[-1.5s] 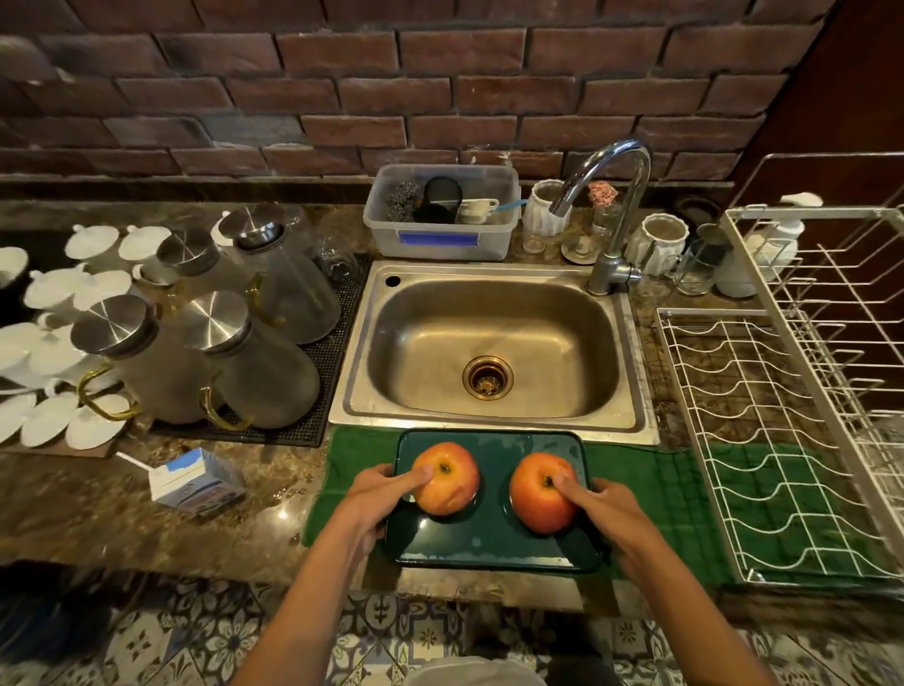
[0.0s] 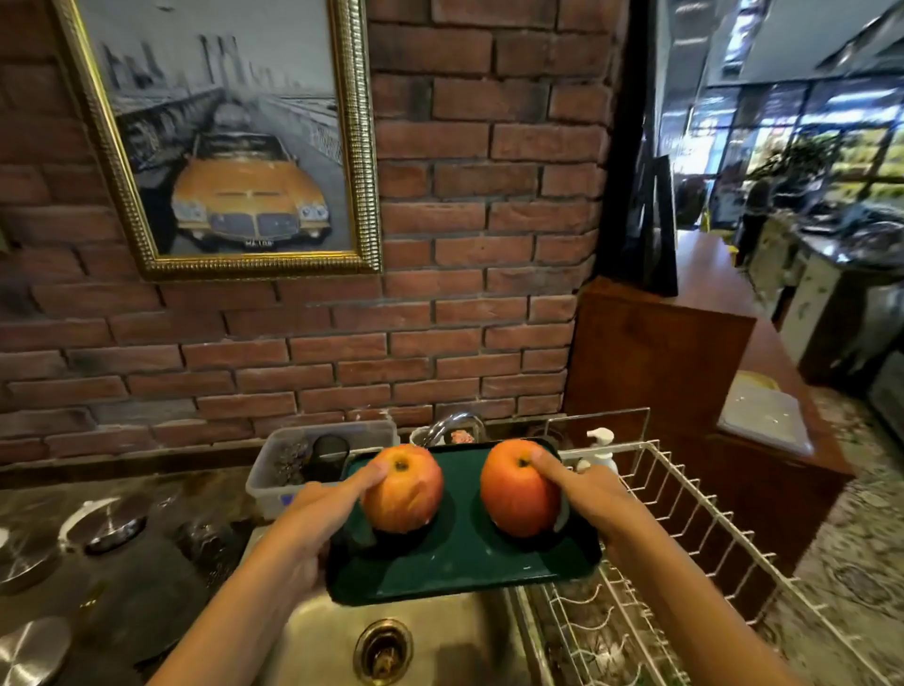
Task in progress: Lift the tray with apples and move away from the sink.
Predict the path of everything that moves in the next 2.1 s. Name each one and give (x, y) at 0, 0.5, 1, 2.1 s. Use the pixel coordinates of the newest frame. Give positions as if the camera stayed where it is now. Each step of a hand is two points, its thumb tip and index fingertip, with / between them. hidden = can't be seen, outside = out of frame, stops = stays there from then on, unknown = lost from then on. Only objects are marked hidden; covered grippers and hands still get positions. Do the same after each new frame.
dark green tray: (463, 526) (586, 481) (643, 494) (667, 511)
yellow-red apple: (401, 489) (524, 452) (587, 467) (601, 482)
red apple: (520, 488) (628, 442) (671, 462) (707, 479)
left hand: (389, 464)/(375, 491) (523, 424)/(480, 450) (600, 443)/(543, 469) (600, 456)/(556, 489)
right hand: (531, 450)/(546, 496) (638, 406)/(652, 434) (681, 426)/(688, 454) (723, 444)/(716, 483)

